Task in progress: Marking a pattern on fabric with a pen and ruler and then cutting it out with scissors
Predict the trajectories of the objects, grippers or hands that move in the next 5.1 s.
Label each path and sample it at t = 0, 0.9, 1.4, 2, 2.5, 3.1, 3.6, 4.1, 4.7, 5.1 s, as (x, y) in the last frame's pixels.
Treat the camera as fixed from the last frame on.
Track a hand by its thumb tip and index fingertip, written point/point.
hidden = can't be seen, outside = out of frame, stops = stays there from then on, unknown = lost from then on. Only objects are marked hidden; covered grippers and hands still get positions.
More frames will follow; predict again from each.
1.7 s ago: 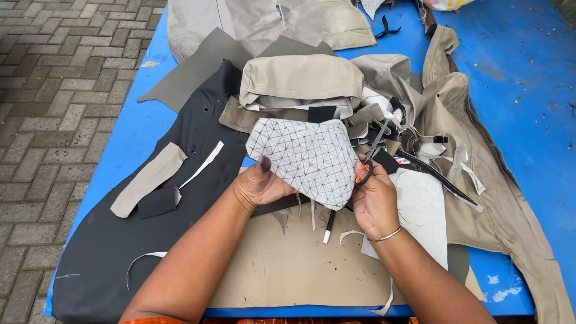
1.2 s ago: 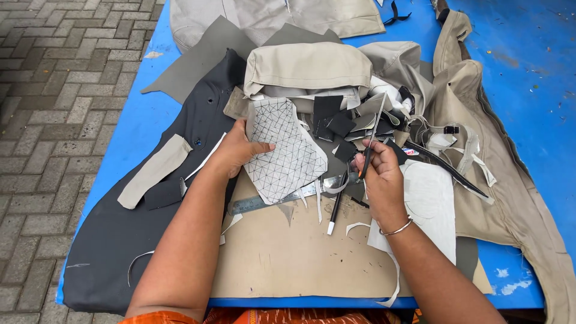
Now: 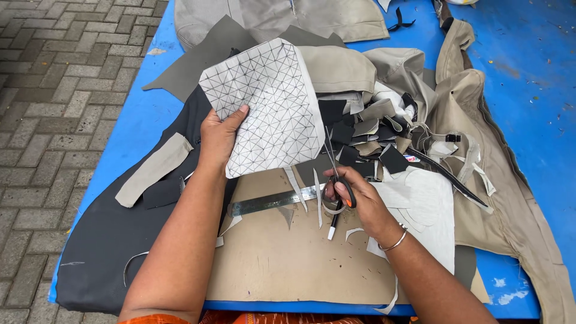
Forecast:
white grid-marked fabric piece: (265, 108) (276, 113) (273, 110) (273, 110) (275, 114) (279, 117) (277, 124) (282, 129) (283, 126) (284, 124)
scissors with black and orange handles: (335, 173) (339, 173) (338, 173) (338, 172) (335, 173) (336, 172) (328, 177) (328, 184) stops
left hand: (247, 104)/(240, 100) (263, 110)/(247, 101) (263, 108)/(244, 101) (262, 107)/(241, 100) (266, 108)/(245, 101) (268, 113)/(249, 104) (269, 119)/(251, 106) (272, 124)/(256, 106) (276, 139)/(263, 113) (277, 137)/(264, 113)
right hand: (337, 182)/(326, 171) (341, 182)/(329, 170) (340, 183)/(328, 172) (339, 182)/(329, 170) (335, 184)/(328, 171) (337, 181)/(330, 171) (327, 183)/(320, 176) (326, 190)/(320, 184) (329, 193)/(323, 184) (332, 191)/(326, 183)

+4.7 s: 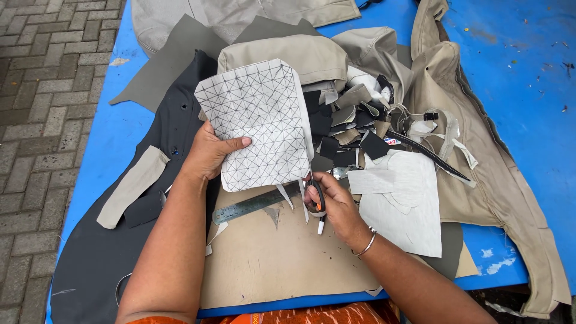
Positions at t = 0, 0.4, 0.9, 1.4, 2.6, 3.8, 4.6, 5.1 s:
white grid-marked fabric piece: (257, 125) (257, 123) (262, 126) (258, 124) (268, 137) (273, 149) (277, 160) (277, 163)
scissors with black and orange handles: (311, 178) (313, 177) (318, 177) (316, 178) (320, 177) (323, 175) stops
left hand: (251, 140)/(235, 114) (252, 138)/(236, 114) (256, 141)/(240, 116) (253, 140)/(236, 114) (259, 151)/(247, 120) (263, 164)/(257, 125) (270, 177)/(271, 137) (268, 179)/(271, 138)
right hand: (311, 187)/(305, 178) (314, 185)/(307, 178) (318, 184)/(310, 176) (315, 187)/(309, 177) (317, 185)/(313, 174) (318, 179)/(315, 170) stops

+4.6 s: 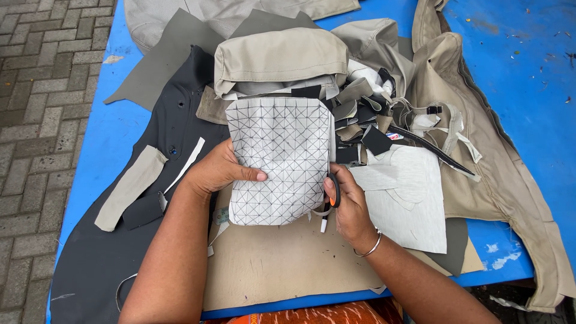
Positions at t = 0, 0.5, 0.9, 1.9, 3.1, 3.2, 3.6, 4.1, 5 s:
white grid-marked fabric piece: (279, 160) (279, 163) (280, 166) (282, 168) (273, 173) (268, 177) (254, 185) (250, 190) (252, 176)
scissors with black and orange handles: (330, 173) (329, 172) (330, 172) (335, 169) (331, 172) (330, 176) (324, 178) (320, 181) (316, 181)
left hand: (272, 178)/(272, 137) (270, 180)/(272, 138) (271, 184)/(275, 144) (268, 189)/(276, 149) (260, 160)/(262, 160) (259, 165)/(260, 163) (254, 166)/(254, 160) (250, 158)/(250, 158) (254, 139)/(254, 131)
right hand: (324, 178)/(318, 167) (324, 177)/(318, 166) (325, 175)/(320, 162) (331, 177)/(326, 165) (331, 182)/(321, 173) (333, 186)/(320, 177) (333, 190)/(318, 182) (329, 192)/(314, 182) (321, 190)/(309, 180)

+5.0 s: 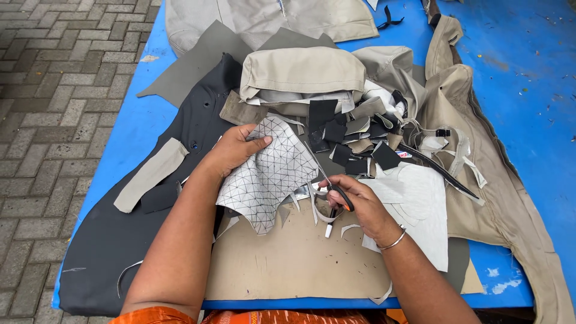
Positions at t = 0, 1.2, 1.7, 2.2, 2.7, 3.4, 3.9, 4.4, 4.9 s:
white grid-marked fabric piece: (267, 173) (260, 181) (256, 181) (256, 181) (257, 185) (288, 162) (287, 134) (257, 140) (260, 148)
scissors with black and orange handles: (328, 183) (324, 182) (321, 186) (322, 187) (331, 175) (341, 151) (337, 136) (316, 171) (312, 173)
left hand: (273, 139)/(273, 132) (273, 152)/(272, 138) (268, 152)/(268, 138) (269, 153)/(269, 141) (269, 156)/(270, 144) (276, 180)/(299, 165) (320, 147)/(306, 161) (303, 166)/(301, 163) (302, 163)/(302, 160)
right hand: (332, 191)/(321, 182) (328, 193)/(317, 184) (326, 196)/(314, 187) (325, 196)/(313, 188) (330, 185)/(322, 172) (329, 158)/(335, 151) (325, 143)/(335, 129) (316, 176)/(309, 174) (314, 181)/(306, 176)

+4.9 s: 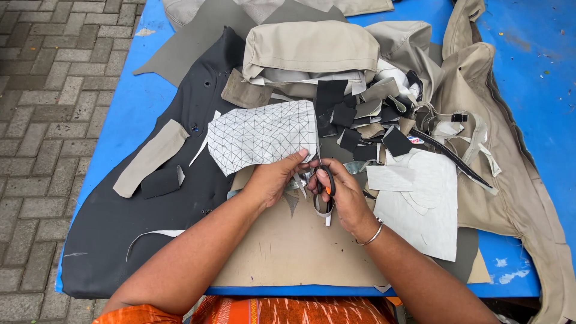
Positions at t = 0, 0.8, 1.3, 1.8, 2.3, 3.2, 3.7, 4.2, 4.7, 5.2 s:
white grid-marked fabric piece: (265, 135) (269, 132) (274, 135) stops
left hand: (309, 151)/(308, 148) (316, 151)/(314, 152) (316, 158)/(314, 160) (317, 157)/(314, 158) (315, 157)/(311, 155) (318, 158)/(314, 161) (318, 155)/(314, 158) (320, 155)/(317, 159) (321, 155)/(316, 162) (319, 159)/(313, 166)

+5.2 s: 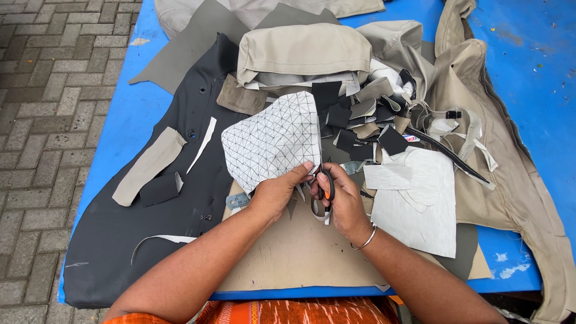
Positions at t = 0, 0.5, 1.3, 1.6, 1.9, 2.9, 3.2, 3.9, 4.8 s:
white grid-marked fabric piece: (273, 141) (275, 143) (280, 147) (280, 147) (281, 148) (309, 143) (281, 132) (284, 139) (266, 121)
scissors with black and orange handles: (321, 167) (324, 165) (328, 162) (329, 162) (330, 162) (354, 143) (346, 147) (356, 138) (365, 150)
left hand: (315, 161)/(310, 168) (321, 167)/(316, 174) (324, 171)/(319, 175) (323, 171)/(319, 176) (325, 170)/(321, 175) (299, 149)/(303, 145) (280, 142)/(275, 121) (264, 145)/(255, 113) (246, 137)/(240, 105)
right hand: (321, 174)/(314, 171) (323, 172)/(316, 168) (327, 167)/(321, 163) (327, 168)/(321, 163) (328, 168)/(321, 162) (347, 151)/(346, 142) (341, 154)/(339, 144) (346, 150)/(355, 135) (372, 170)/(358, 150)

